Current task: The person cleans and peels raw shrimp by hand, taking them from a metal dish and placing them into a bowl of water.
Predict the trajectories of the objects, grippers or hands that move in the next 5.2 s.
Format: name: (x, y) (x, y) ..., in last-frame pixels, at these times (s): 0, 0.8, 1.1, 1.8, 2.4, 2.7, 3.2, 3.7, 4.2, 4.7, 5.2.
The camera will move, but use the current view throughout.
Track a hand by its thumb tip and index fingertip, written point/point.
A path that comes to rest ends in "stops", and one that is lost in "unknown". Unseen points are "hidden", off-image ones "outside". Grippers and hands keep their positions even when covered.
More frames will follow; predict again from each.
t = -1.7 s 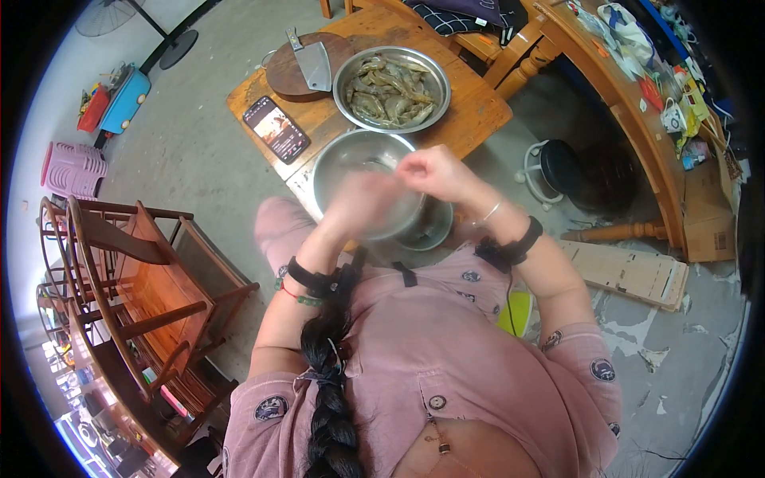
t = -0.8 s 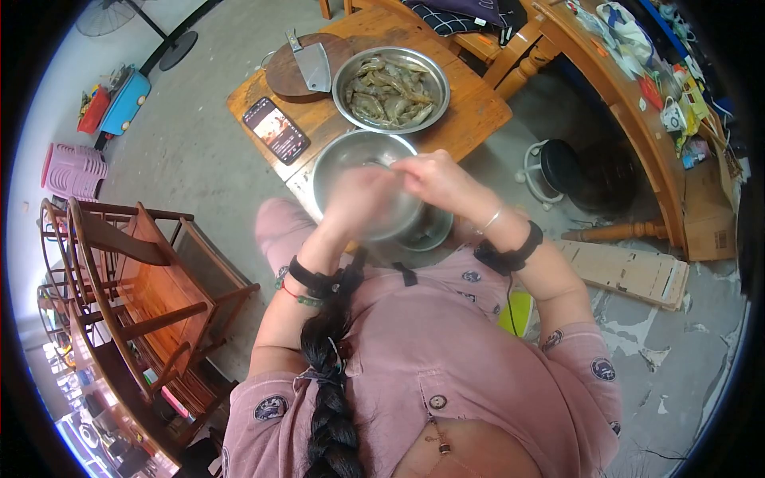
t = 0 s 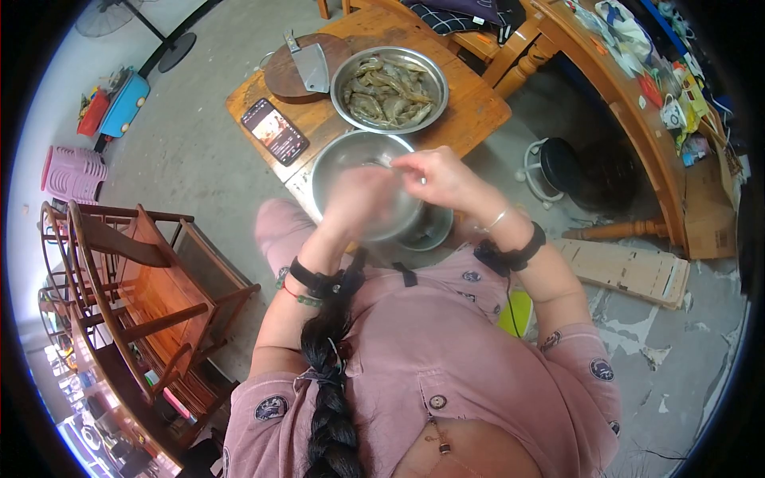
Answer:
raw grey shrimp: (393, 170) (393, 168) (394, 169) (399, 174) (379, 162) (384, 166) (396, 171) (400, 182) (400, 184) stops
left hand: (390, 175)/(393, 185) (395, 176)/(399, 188) (398, 181)/(401, 188) (394, 177)/(398, 168) (375, 163)/(378, 170) (379, 172)/(384, 180) (394, 178)/(397, 193) (398, 186)/(399, 199) (399, 187)/(396, 200) (399, 187)/(397, 198) (406, 189)/(400, 198)
right hand: (408, 175)/(393, 160) (407, 170)/(398, 164) (403, 172)/(398, 164) (406, 182)/(397, 181) (438, 192)/(450, 190) (462, 203)/(457, 202) (417, 175)/(409, 156) (409, 187)/(412, 184) (412, 188)/(412, 185) (411, 186)/(403, 182) (414, 187)/(412, 190)

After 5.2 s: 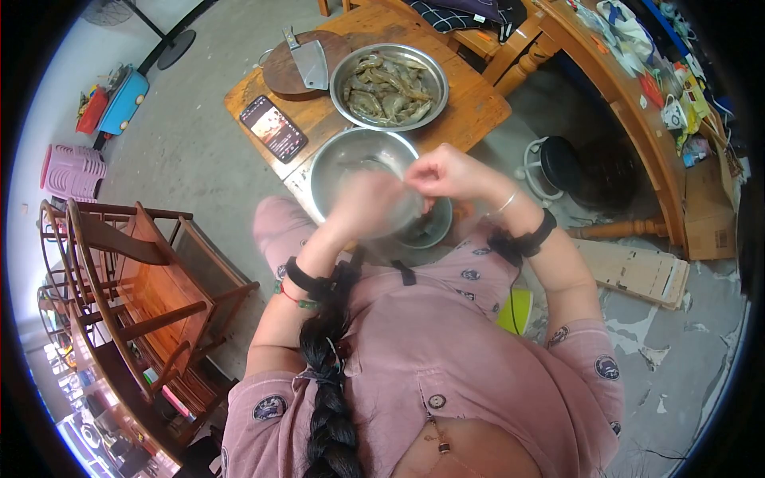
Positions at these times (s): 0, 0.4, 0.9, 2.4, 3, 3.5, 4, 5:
raw grey shrimp: (405, 183) (416, 176) (398, 157) (422, 164) (420, 189) (388, 178) hidden hidden
left hand: (405, 187)/(400, 196) (403, 176)/(404, 174) (391, 162)/(389, 162) (398, 167)/(404, 183) (397, 175)/(397, 196) (390, 176)/(392, 189) (367, 179)/(362, 176) (379, 171)/(376, 163)
right hand: (413, 185)/(411, 188) (420, 165)/(411, 173) (401, 157)/(391, 148) (420, 172)/(406, 158) (430, 181)/(417, 172) (441, 160)/(438, 154) (445, 195)/(447, 194) (436, 200)/(440, 191)

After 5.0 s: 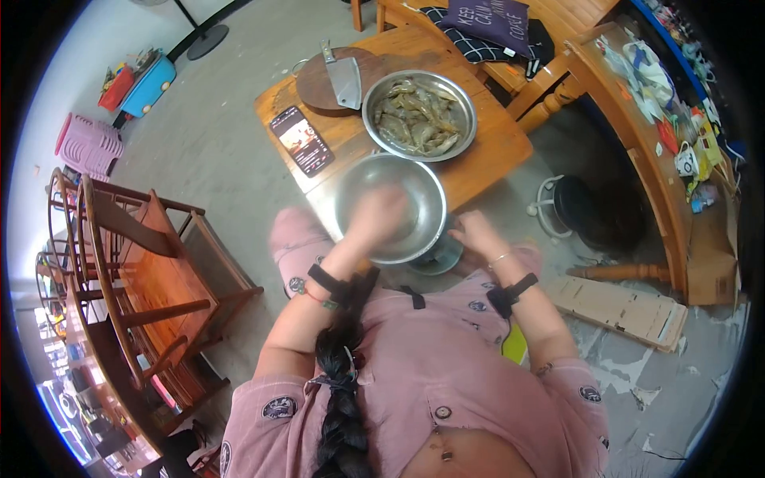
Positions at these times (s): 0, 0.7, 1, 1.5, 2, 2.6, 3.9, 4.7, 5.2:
raw grey shrimp: hidden hidden (419, 110) (430, 139) (427, 204) (426, 208) (430, 199) stops
left hand: (405, 200)/(401, 191) (407, 201)/(404, 194) (405, 196)/(403, 190) (410, 193)/(403, 171) (419, 202)/(415, 194) (426, 209)/(422, 204) (427, 198)/(418, 200) (422, 210)/(418, 217) (415, 192)/(425, 203)
right hand: (453, 232)/(458, 223) (432, 112)/(431, 105) (420, 110)/(422, 103) (437, 137)/(437, 130) (428, 209)/(432, 197) (434, 215)/(435, 211) (442, 207)/(434, 197) (444, 212)/(437, 198) (447, 206)/(444, 192)

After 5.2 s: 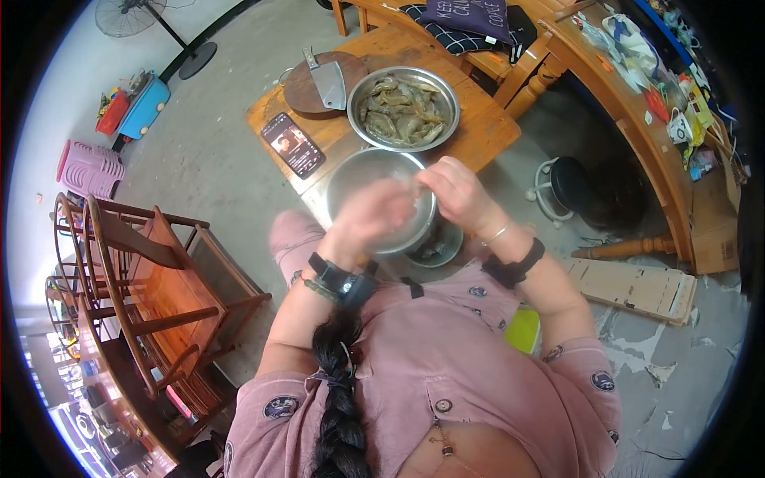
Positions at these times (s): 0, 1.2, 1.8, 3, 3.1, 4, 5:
raw grey shrimp: (416, 185) (414, 176) (384, 179) (398, 189) (400, 188) stops
left hand: (399, 179)/(409, 189) (405, 183)/(408, 169) (382, 183)/(371, 162) (397, 197)/(398, 201) (399, 196)/(400, 201) stops
right hand: (428, 188)/(423, 174) (416, 178)/(413, 188) (445, 211)/(453, 209) (409, 191)/(404, 179) (410, 194)/(400, 178) (409, 197)/(415, 195) (412, 193)/(412, 193)

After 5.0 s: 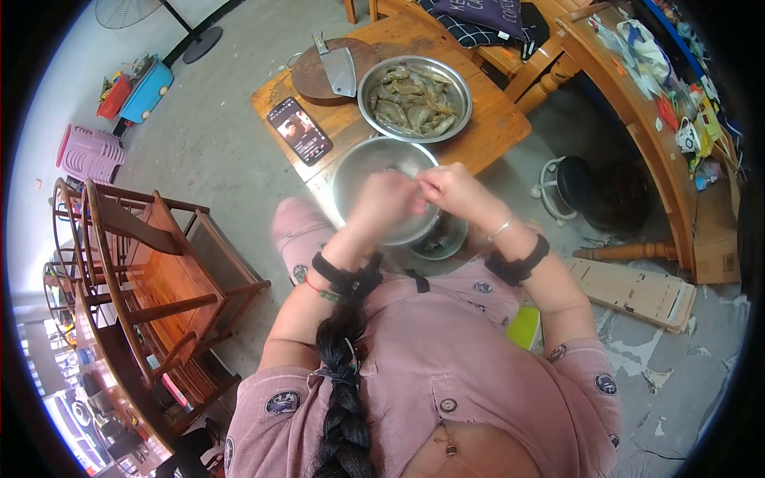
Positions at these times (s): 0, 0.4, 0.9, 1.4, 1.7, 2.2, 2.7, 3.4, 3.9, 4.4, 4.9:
raw grey shrimp: (416, 180) (415, 176) (416, 175) (416, 175) (418, 171) (420, 172) (420, 172) (422, 172) (417, 168) (398, 162) (417, 176)
left hand: (414, 186)/(417, 192) (413, 181)/(416, 184) (413, 180)/(416, 178) (414, 180)/(417, 178) (416, 179)/(419, 176) (414, 166)/(413, 158) (412, 168)/(410, 158) (419, 165)/(416, 157) (417, 167)/(413, 161) (393, 164)/(394, 173) (409, 185)/(409, 193)
right hand: (424, 185)/(424, 185) (423, 179)/(418, 172) (427, 179)/(420, 169) (422, 177)/(419, 172) (426, 169)/(420, 171) (430, 172)/(422, 175) (426, 181)/(422, 184) (438, 184)/(434, 188) (460, 180)/(457, 182) (469, 199)/(479, 200) (447, 185)/(441, 168)

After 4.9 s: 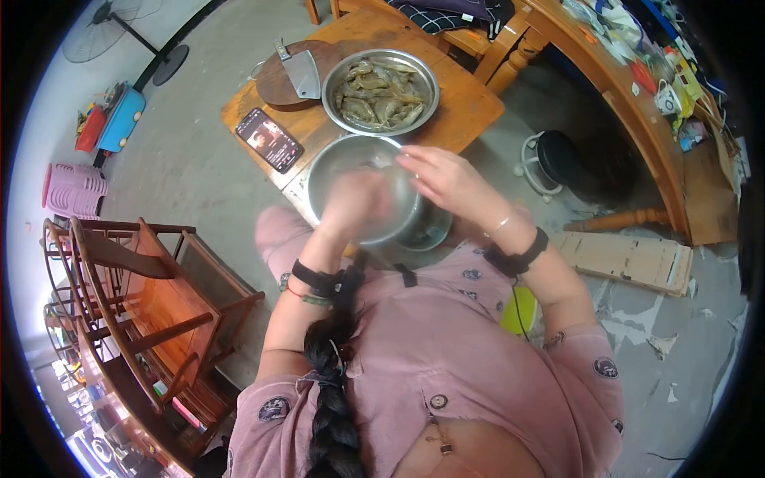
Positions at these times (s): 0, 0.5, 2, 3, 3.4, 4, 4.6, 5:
raw grey shrimp: (388, 170) (388, 179) (395, 185) (391, 177) (391, 176) (389, 174) (390, 178) (394, 180)
left hand: (381, 180)/(383, 188) (386, 175)/(393, 188) (395, 192)/(393, 203) (392, 179)/(391, 190) stops
right hand: (417, 176)/(407, 159) (403, 184)/(393, 169) (405, 190)/(402, 188) (402, 181)/(392, 174) (400, 176)/(390, 170) (400, 175)/(391, 171) (396, 183)/(394, 180) (400, 174)/(395, 178)

